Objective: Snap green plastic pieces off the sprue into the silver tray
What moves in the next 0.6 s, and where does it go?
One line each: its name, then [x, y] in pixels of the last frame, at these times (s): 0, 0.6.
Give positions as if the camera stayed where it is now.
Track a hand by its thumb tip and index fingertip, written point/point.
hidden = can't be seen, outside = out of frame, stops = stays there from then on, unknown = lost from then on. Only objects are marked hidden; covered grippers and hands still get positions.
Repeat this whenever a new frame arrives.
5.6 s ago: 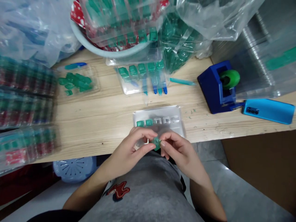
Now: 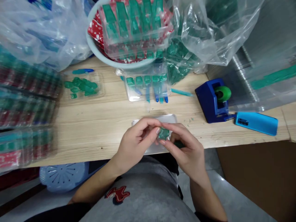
left hand: [157, 128]/[160, 127] [140, 124]/[144, 123]
right hand: [162, 139]/[160, 124] [165, 131]/[160, 127]

